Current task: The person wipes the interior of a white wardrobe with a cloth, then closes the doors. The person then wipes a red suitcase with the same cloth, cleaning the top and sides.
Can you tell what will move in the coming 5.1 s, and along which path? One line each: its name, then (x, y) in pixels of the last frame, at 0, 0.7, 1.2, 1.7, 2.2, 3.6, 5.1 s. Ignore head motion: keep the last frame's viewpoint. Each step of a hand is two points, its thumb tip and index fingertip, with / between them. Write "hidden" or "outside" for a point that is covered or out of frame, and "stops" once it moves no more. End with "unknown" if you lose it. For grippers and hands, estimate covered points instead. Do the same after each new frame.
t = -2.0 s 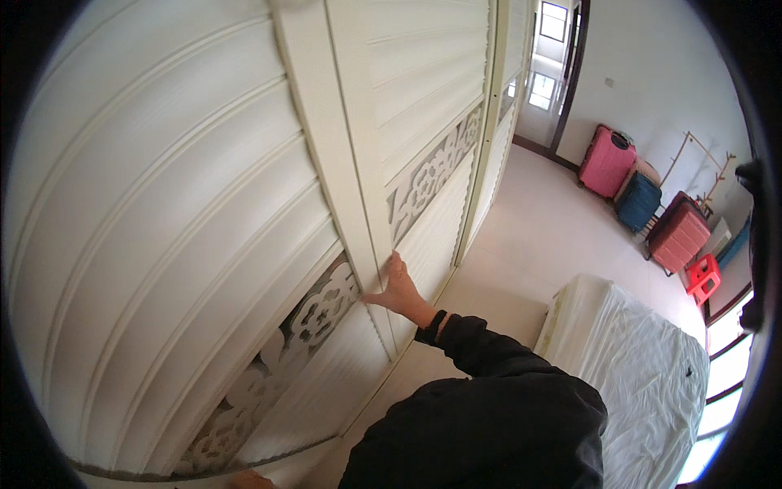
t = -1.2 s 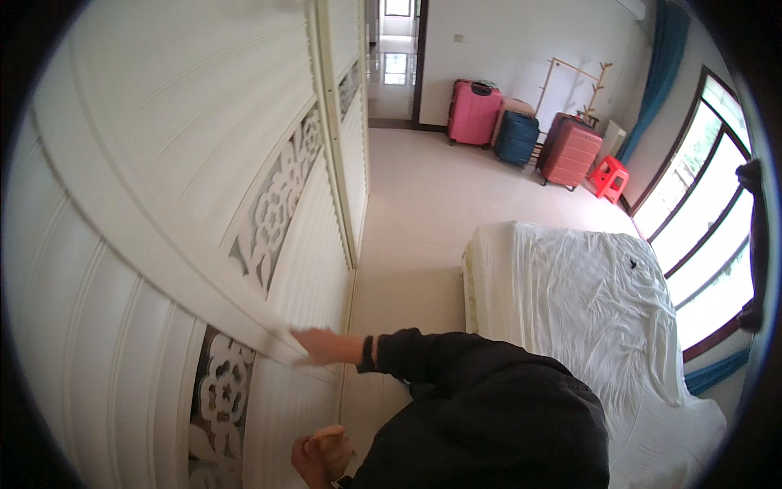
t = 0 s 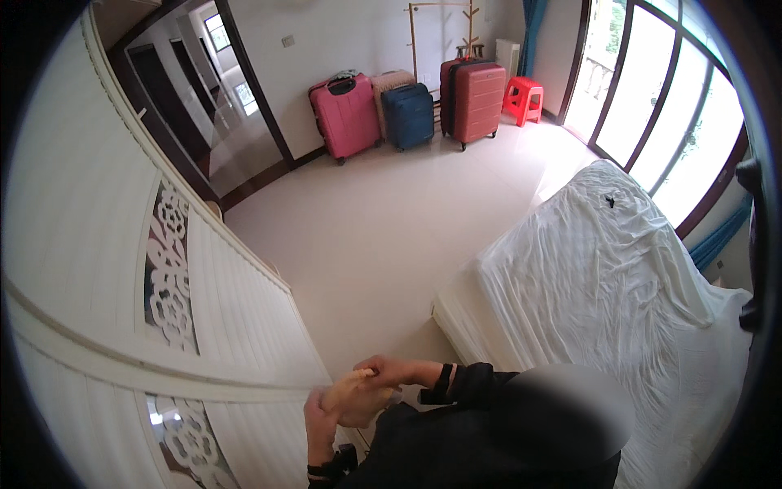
orange cleaning cloth: (352, 395) (347, 256) (385, 174) (406, 110) (432, 92) (504, 82) (536, 70)
left hand: (346, 401)/(335, 393) (344, 248)/(345, 240) (379, 174)/(382, 175) (404, 112)/(408, 104) (430, 86)/(436, 90) (492, 68)/(495, 76) (533, 60)/(539, 64)
right hand: (361, 390)/(350, 385) (356, 247)/(353, 244) (399, 167)/(395, 164) (412, 110)/(414, 111) (445, 90)/(446, 91) (524, 90)/(522, 93) (535, 79)/(534, 79)

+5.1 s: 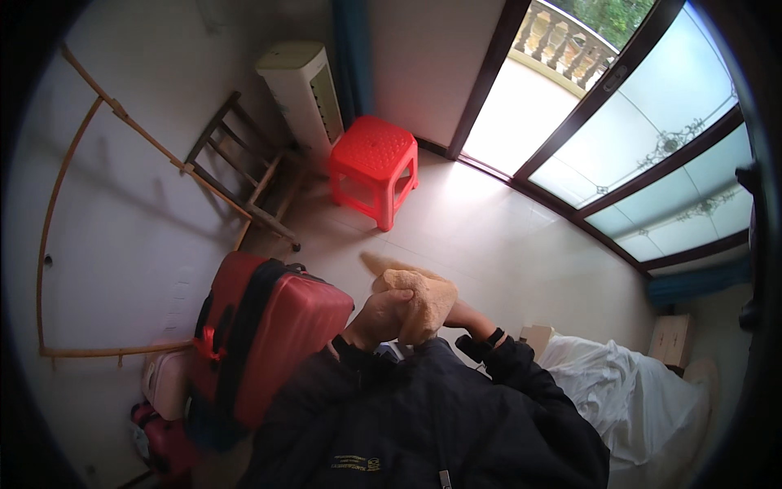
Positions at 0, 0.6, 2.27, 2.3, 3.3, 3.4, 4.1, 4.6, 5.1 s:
orange cleaning cloth: (419, 297) (417, 272) (385, 305) (383, 306) (336, 324) (338, 333) (326, 339) (329, 345) (312, 319)
left hand: (404, 292)/(429, 285) (397, 274)/(401, 264) (337, 315)/(338, 310) (334, 317)/(335, 312) (303, 361)/(308, 356) (288, 361)/(294, 353) (291, 363)/(282, 357) (311, 383)/(307, 375) (355, 353)/(341, 339)
right hand: (419, 314)/(413, 292) (451, 254)/(432, 256) (424, 290)/(420, 281) (421, 289)/(421, 282) (361, 288)/(348, 289) (365, 295)/(354, 293) (350, 320)/(333, 284) (346, 336)/(337, 333) (317, 326)/(311, 322)

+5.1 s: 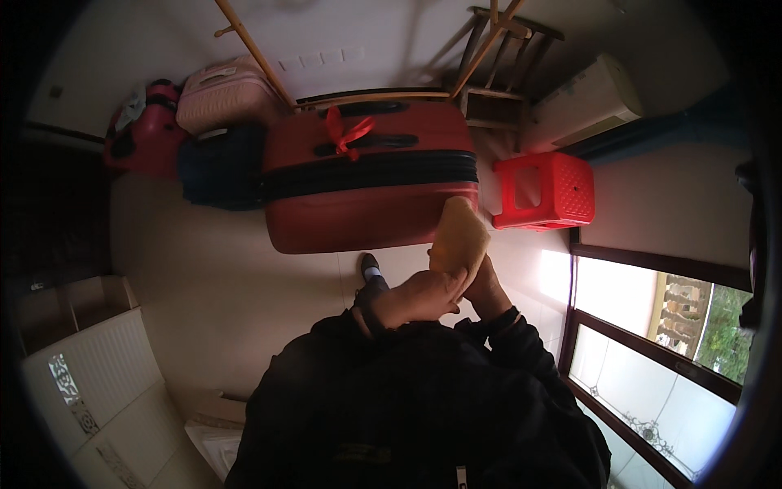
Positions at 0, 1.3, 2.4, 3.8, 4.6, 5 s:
orange cleaning cloth: (458, 241) (359, 210) (356, 160) (450, 122) (464, 188) (544, 199)
left hand: (457, 303)/(460, 281) (273, 218)/(257, 215) (338, 208)/(308, 188) (320, 212)/(295, 192) (294, 213)/(273, 197) (289, 219)/(269, 201)
right hand: (457, 250)/(444, 235) (352, 231)/(338, 203) (323, 174)/(313, 143) (428, 143)/(435, 109) (467, 181)/(462, 186) (539, 213)/(545, 194)

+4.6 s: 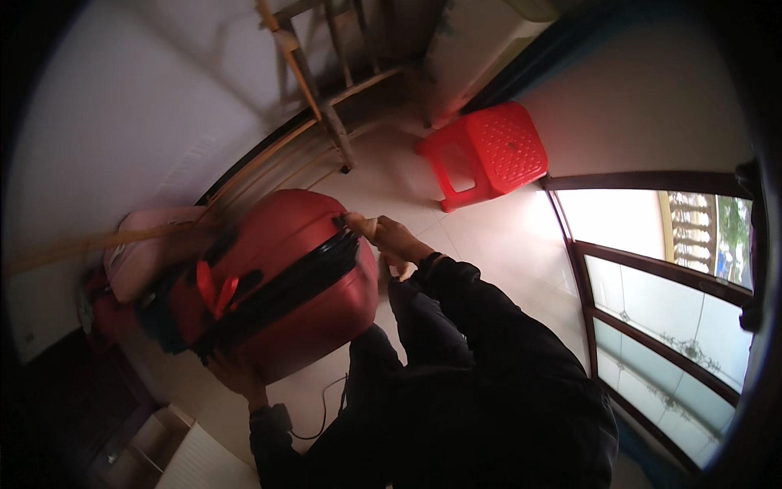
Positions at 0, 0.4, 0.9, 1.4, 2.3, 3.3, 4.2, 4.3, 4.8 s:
orange cleaning cloth: (370, 233) (482, 167) (487, 157) (488, 266) hidden (416, 282) (315, 204) (333, 185) (331, 210)
red plastic stool: (487, 155) (487, 155) (488, 158) (490, 246) (404, 373) (383, 354) stops
left hand: (234, 351)/(213, 347) (233, 361)/(212, 353) (228, 366)/(205, 358) (237, 360)/(210, 353) (251, 355)/(214, 328) (257, 310)/(214, 283) (268, 302)/(249, 281) (268, 304)/(250, 281) (262, 301)/(253, 288)
right hand: (367, 227)/(369, 229) (484, 187)/(481, 161) (499, 161)/(501, 146) (511, 254)/(494, 253) (388, 394)/(377, 395) (438, 308)/(420, 284) (335, 214)/(316, 196) (333, 178)/(332, 161) (311, 199)/(304, 191)

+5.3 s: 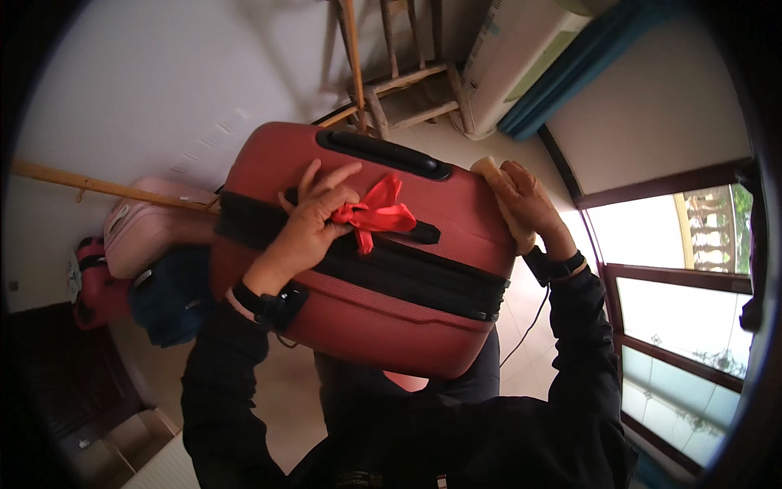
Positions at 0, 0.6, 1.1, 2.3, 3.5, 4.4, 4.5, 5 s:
orange cleaning cloth: (505, 202) (533, 264) (497, 329) (422, 287) (511, 207) (523, 241) (511, 263) (450, 312)
large red suitcase with ribbon: (362, 248) (383, 251) (370, 274) (385, 235) (386, 242) (394, 245) stops
left hand: (344, 228)/(351, 210) (388, 215)/(403, 202) (346, 211)/(380, 205) (413, 250)/(428, 219) (424, 275)/(456, 248) (369, 351)/(358, 311) (370, 356)/(359, 313) (368, 379)/(353, 315)
right hand: (491, 177)/(495, 177) (524, 242)/(524, 234) (483, 325)/(501, 300) (418, 317)/(431, 303) (516, 243)/(509, 227) (484, 274)/(485, 261) (460, 299)/(465, 292) (414, 344)/(408, 334)

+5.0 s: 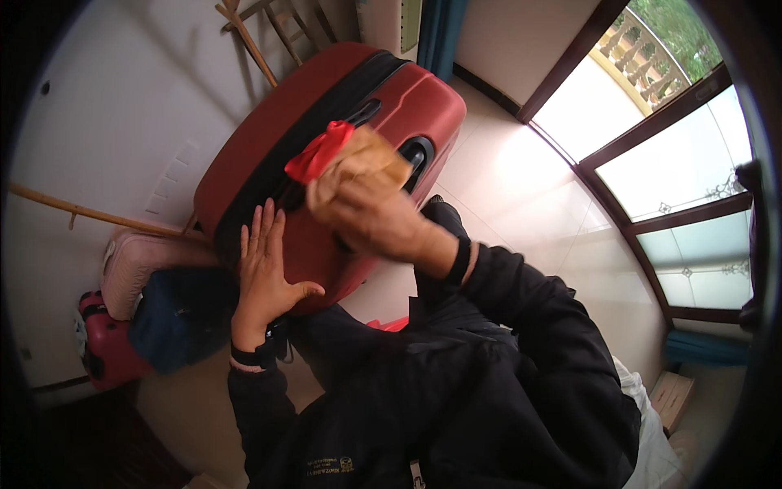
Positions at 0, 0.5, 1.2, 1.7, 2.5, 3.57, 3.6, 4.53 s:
orange cleaning cloth: (362, 169) (428, 185) (407, 196) (397, 210) (433, 133) (369, 242) (366, 246) (378, 211)
right hand: (346, 220)/(331, 204) (417, 201)/(431, 168) (405, 233)/(391, 205) (385, 245)/(381, 232) (428, 134)/(424, 118) (354, 269)/(350, 245) (350, 277)/(344, 256) (357, 225)/(388, 198)

